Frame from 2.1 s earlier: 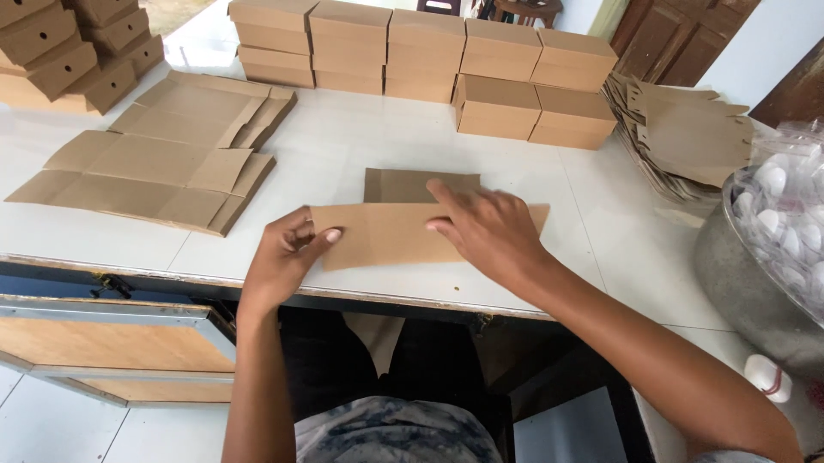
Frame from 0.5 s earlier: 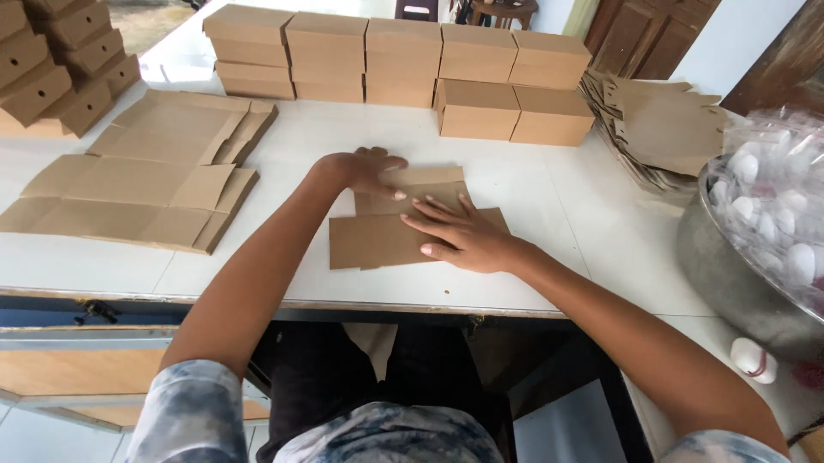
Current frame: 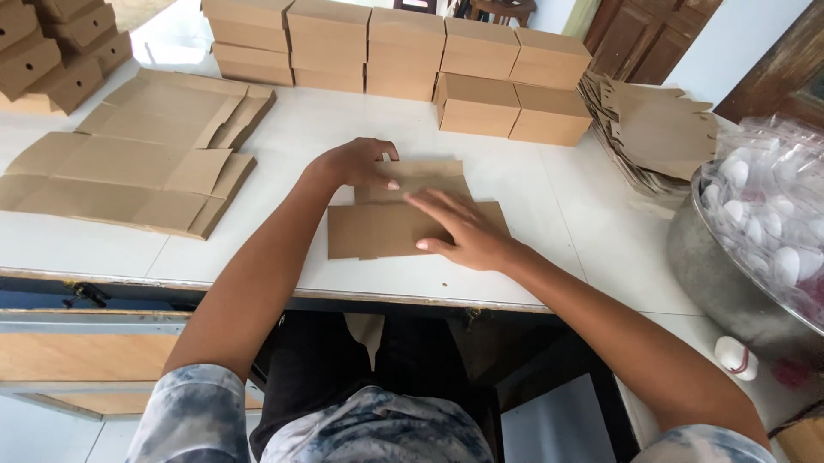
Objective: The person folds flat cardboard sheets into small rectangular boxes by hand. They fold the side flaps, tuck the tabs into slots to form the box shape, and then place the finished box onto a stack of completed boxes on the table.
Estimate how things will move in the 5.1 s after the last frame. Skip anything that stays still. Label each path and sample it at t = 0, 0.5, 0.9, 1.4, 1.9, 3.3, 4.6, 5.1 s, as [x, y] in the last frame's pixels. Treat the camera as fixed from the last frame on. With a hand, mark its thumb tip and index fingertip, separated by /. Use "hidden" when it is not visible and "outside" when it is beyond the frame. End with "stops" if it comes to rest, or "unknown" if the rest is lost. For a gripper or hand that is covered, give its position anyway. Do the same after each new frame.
flat brown cardboard box blank: [412, 213] [407, 205] [387, 202] [385, 193] [384, 198] [424, 239] [412, 200] [415, 204]
left hand: [397, 188]/[393, 161] [372, 165]/[373, 161] [346, 151]/[347, 145] [332, 131]/[341, 126] [317, 137]/[339, 128] [385, 159]/[387, 153] [386, 137]/[388, 126] [392, 174]/[404, 168]
right hand: [420, 244]/[405, 203] [422, 226]/[422, 187] [417, 238]/[412, 233] [412, 236]/[414, 213] [415, 247]/[422, 238] [412, 217]/[407, 185] [494, 143]/[509, 116] [445, 174]/[435, 169]

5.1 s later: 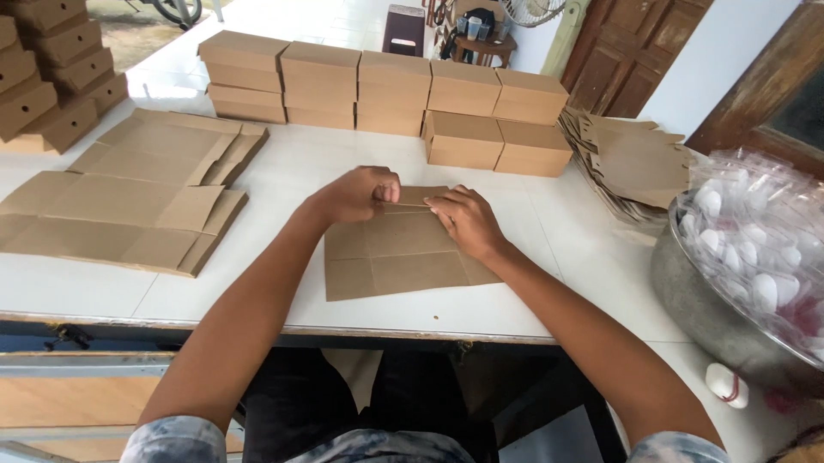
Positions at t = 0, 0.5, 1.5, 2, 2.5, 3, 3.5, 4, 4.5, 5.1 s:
left hand: [383, 210]/[394, 203] [416, 213]/[414, 198] outside unknown
right hand: [434, 208]/[425, 203] [432, 216]/[434, 226] [420, 221]/[419, 196] [418, 222]/[419, 197] [419, 220]/[417, 198] [446, 196]/[451, 186] [410, 236]/[397, 214] [408, 237]/[400, 211] stops

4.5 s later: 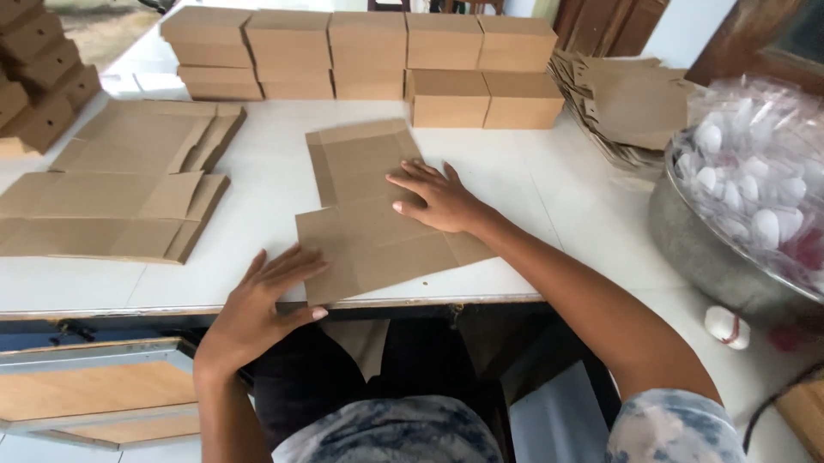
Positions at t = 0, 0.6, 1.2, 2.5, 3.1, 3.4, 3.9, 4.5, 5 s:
left hand: [327, 316]/[330, 260] [324, 260]/[310, 204] [324, 307]/[292, 256] [393, 285]/[380, 250] [383, 261]/[360, 222] [380, 260]/[355, 222] [381, 276]/[367, 233] [356, 235]/[338, 195] [336, 207]/[314, 198]

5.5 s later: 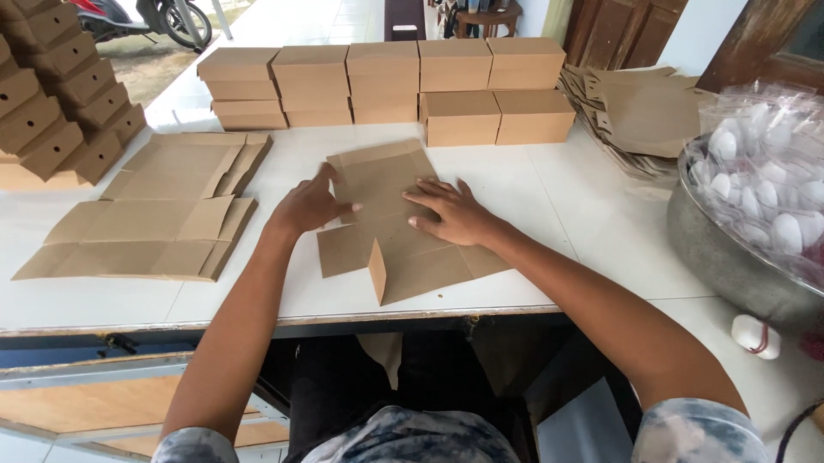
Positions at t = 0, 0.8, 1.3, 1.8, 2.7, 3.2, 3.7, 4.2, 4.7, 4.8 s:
left hand: [357, 210]/[338, 187] [341, 190]/[344, 171] [388, 234]/[399, 208] [382, 233]/[361, 219] [355, 212]/[354, 191] [357, 213]/[357, 190] [357, 210]/[355, 189] [354, 192]/[341, 190] [360, 200]/[359, 189] [361, 199]/[360, 184]

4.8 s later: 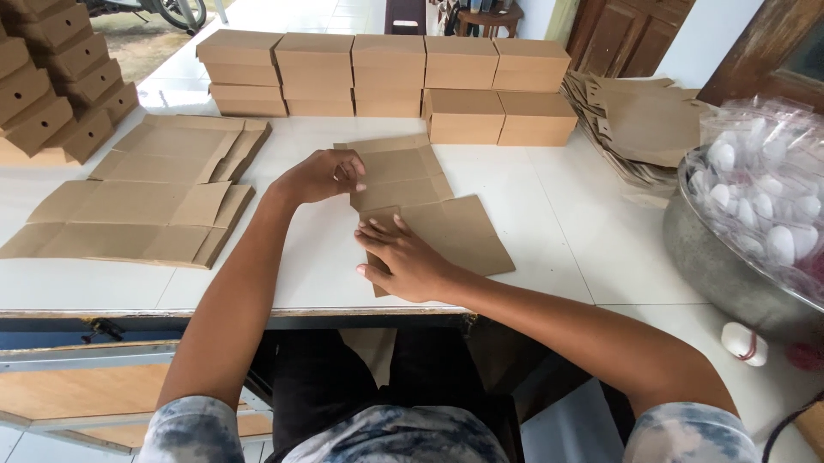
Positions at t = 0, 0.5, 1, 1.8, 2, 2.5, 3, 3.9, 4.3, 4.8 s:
left hand: [362, 192]/[361, 177] [369, 203]/[373, 178] [382, 190]/[375, 170] [371, 188]/[357, 155] [369, 188]/[362, 153] [368, 184]/[361, 142] [368, 169]/[368, 140] [365, 155]/[364, 153] [360, 170]/[367, 154] [369, 166]/[360, 144]

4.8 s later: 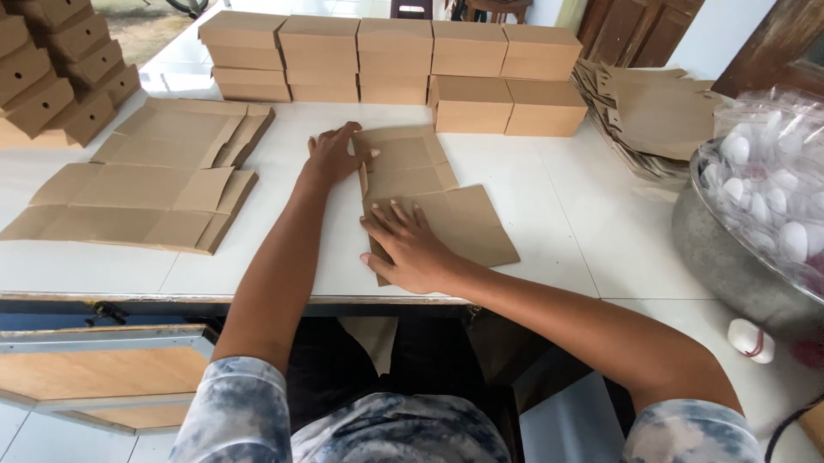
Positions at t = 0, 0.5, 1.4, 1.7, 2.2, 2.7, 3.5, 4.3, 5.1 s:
flat brown cardboard box blank: [415, 199] [415, 198] [414, 199] [413, 197] [414, 200] [414, 199] [429, 208] [423, 205] [419, 205]
left hand: [370, 152]/[361, 131] [373, 150]/[364, 144] [410, 162]/[404, 149] [402, 156]/[398, 145] [388, 137]/[375, 130] [387, 136]/[382, 123] [396, 157]/[391, 141] stops
right hand: [365, 257]/[364, 224] [364, 256]/[360, 222] [357, 253]/[362, 219] [353, 269]/[351, 225] [360, 276]/[344, 240] [361, 276]/[343, 240] [389, 188]/[382, 179] [418, 148]/[428, 119] [403, 151]/[410, 125]

